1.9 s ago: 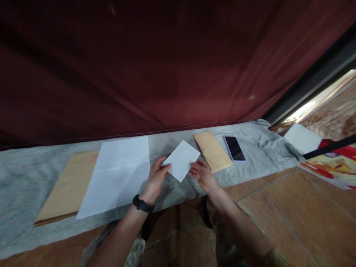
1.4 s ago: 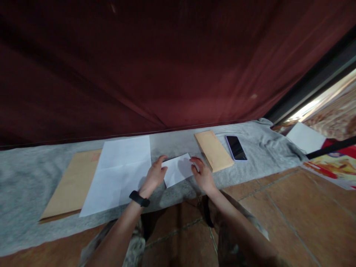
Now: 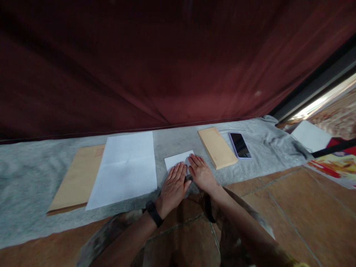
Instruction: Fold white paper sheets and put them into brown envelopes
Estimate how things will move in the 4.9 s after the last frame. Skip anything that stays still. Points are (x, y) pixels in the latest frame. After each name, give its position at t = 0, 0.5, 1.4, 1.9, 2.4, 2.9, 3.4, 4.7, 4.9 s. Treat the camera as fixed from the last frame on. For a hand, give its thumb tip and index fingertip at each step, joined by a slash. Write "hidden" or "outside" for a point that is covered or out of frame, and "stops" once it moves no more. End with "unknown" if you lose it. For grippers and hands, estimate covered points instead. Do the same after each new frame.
left hand: (189, 181)/(187, 167) (181, 171)/(179, 158) (169, 176)/(172, 165) (189, 186)/(190, 172) (182, 188)/(181, 173) (180, 184)/(176, 172) (190, 174)/(191, 162) (183, 179)/(187, 171) (186, 175)/(187, 163)
right hand: (190, 168)/(188, 159) (188, 180)/(183, 170) (201, 179)/(195, 170) (196, 179)/(190, 171) (199, 176)/(195, 166) (196, 172)/(193, 164) (194, 168)/(190, 160) (199, 164)/(198, 165) (198, 159)/(197, 162)

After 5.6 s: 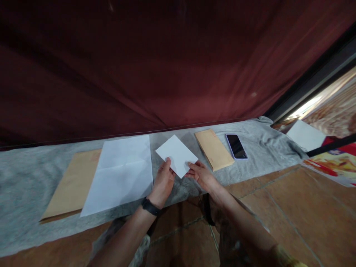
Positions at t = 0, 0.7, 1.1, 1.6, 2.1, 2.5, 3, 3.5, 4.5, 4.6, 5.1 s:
folded white paper: (177, 156) (185, 164) stops
left hand: (170, 158)/(173, 156) (170, 171)/(170, 162) (169, 174)/(171, 166) (184, 181)/(184, 170) (189, 183)/(188, 170) (189, 186)/(185, 171) (190, 195)/(185, 177) (191, 197)/(185, 178) (171, 174)/(177, 163) (171, 172)/(176, 162) (176, 173)/(175, 160)
right hand: (189, 163)/(187, 163) (197, 162)/(196, 160) (198, 163)/(198, 157) (198, 163)/(198, 156) (198, 164)/(199, 153) (188, 168)/(184, 162) (181, 174)/(177, 169) (184, 174)/(179, 169) (185, 174)/(178, 169) (183, 175)/(176, 170) (183, 174)/(180, 164)

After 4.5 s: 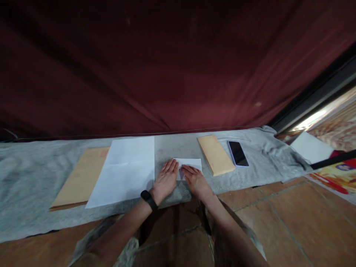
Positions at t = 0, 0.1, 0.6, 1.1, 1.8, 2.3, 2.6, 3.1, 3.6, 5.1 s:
left hand: (173, 175)/(179, 165) (172, 174)/(178, 165) (177, 175)/(177, 163) (175, 176)/(177, 163) (171, 174)/(176, 165) (186, 186)/(189, 176) (192, 194)/(192, 179) (192, 196)/(190, 177) (190, 196)/(187, 176) (181, 173)/(178, 161)
right hand: (186, 177)/(179, 171) (184, 178)/(177, 173) (184, 177)/(181, 167) (194, 177)/(192, 164) (199, 177)/(194, 166) (199, 176)/(195, 166) (190, 178)/(186, 169) (187, 183)/(186, 170) (191, 181)/(192, 168) (188, 179)/(189, 167)

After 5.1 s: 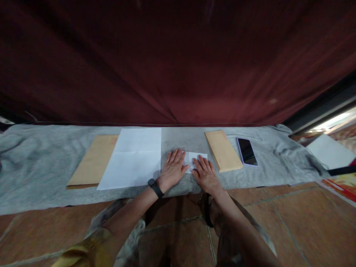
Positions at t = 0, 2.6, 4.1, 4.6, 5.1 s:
brown envelope: (94, 160) (128, 157) (141, 171) stops
left hand: (187, 166)/(185, 154) (141, 165)/(132, 166) (159, 178)/(153, 181) (177, 188)/(175, 186) (190, 176)/(191, 161)

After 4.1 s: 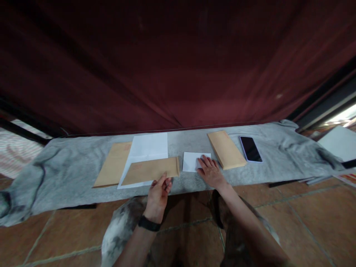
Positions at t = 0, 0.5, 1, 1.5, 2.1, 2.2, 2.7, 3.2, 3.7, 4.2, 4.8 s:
left hand: (167, 176)/(162, 179) (183, 184)/(181, 182) (196, 174)/(195, 161) (197, 175)/(195, 161) (196, 177)/(191, 162) (193, 174)/(191, 162) (195, 166)/(197, 156) (197, 165)/(193, 155) (193, 166)/(191, 156) stops
right hand: (199, 170)/(199, 160) (199, 170)/(199, 160) (199, 171)/(198, 160) (195, 168)/(191, 160) (202, 167)/(200, 158) (203, 167)/(201, 158) (202, 167)/(201, 158) (204, 167)/(204, 157) (199, 174)/(200, 163) (205, 176)/(208, 162) (196, 182)/(195, 168)

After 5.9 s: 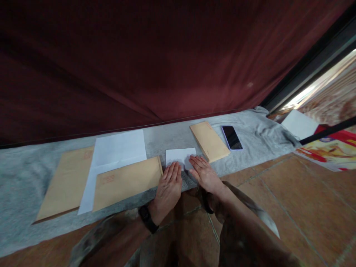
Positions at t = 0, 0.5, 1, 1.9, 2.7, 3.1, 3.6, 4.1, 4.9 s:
left hand: (178, 180)/(181, 167) (183, 185)/(180, 173) (187, 187)/(179, 174) (188, 186)/(176, 170) (185, 183)/(176, 171) (165, 168)/(158, 153) (157, 186)/(154, 160) stops
right hand: (190, 172)/(187, 161) (174, 171)/(171, 165) (168, 165)/(166, 158) (176, 169)/(173, 159) (193, 167)/(192, 155) (192, 165)/(190, 156) (180, 169)/(175, 162) (165, 183)/(158, 176) (164, 178)/(162, 174)

